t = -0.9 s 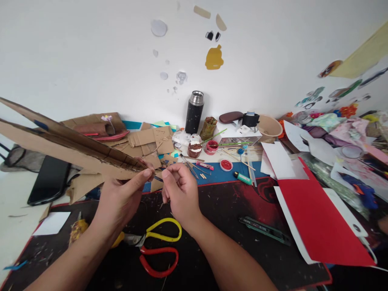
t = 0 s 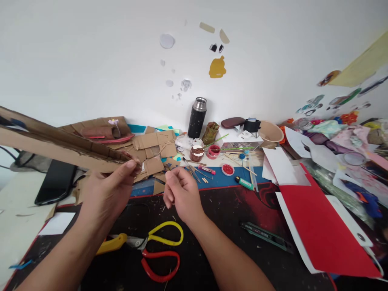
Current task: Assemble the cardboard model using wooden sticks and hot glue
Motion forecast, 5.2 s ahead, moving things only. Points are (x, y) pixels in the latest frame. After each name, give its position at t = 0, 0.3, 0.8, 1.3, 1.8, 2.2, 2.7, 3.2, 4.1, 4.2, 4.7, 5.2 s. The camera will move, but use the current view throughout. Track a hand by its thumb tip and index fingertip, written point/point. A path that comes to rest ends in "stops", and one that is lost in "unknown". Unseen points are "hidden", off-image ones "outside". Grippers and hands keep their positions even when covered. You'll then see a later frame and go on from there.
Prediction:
long brown cardboard model: (68, 147) (73, 147) (82, 148) (82, 149) (76, 146) (77, 146) (76, 146) (87, 148) (96, 150) stops
thin wooden stick: (159, 180) (146, 186) (156, 180) hidden hidden hidden hidden (156, 176) (160, 176) stops
left hand: (141, 160)/(131, 158) (146, 164)/(139, 162) (150, 167)/(142, 164) (150, 167)/(144, 166) (146, 165)/(140, 162) (147, 166)/(140, 160) (147, 165)/(140, 160) (153, 170)/(147, 165) (161, 173)/(155, 169) stops
right hand: (166, 170)/(170, 183) (146, 186)/(152, 190) (155, 182)/(159, 196) (146, 192)/(147, 208) (139, 201)/(141, 209) (146, 197)/(160, 211) (141, 204)/(138, 210) (154, 182)/(158, 179) (155, 181)/(161, 180) (156, 181)/(161, 181) stops

